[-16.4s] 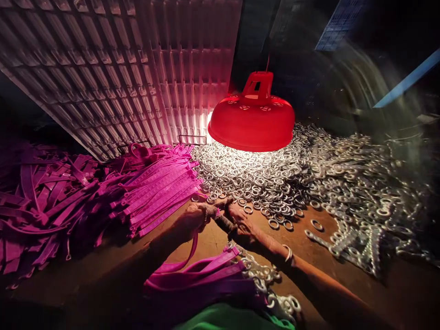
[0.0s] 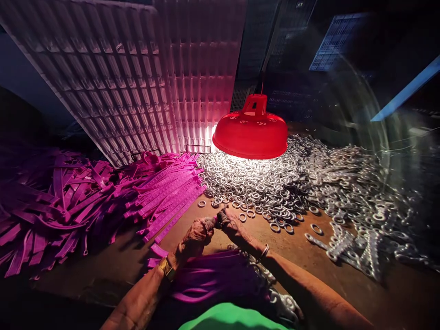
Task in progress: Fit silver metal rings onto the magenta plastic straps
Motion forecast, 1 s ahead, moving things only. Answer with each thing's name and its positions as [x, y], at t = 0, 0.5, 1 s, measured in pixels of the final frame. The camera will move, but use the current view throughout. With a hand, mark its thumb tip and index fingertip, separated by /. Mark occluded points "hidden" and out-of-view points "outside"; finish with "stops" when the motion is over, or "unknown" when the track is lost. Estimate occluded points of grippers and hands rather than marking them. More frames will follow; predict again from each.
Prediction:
magenta plastic strap: [161, 251] [186, 250] [164, 273]
left hand: [220, 220]/[214, 228] [222, 218]/[214, 228] [235, 287]/[222, 308]
right hand: [221, 218]/[222, 223] [222, 230]/[215, 219] [232, 299]/[229, 293]

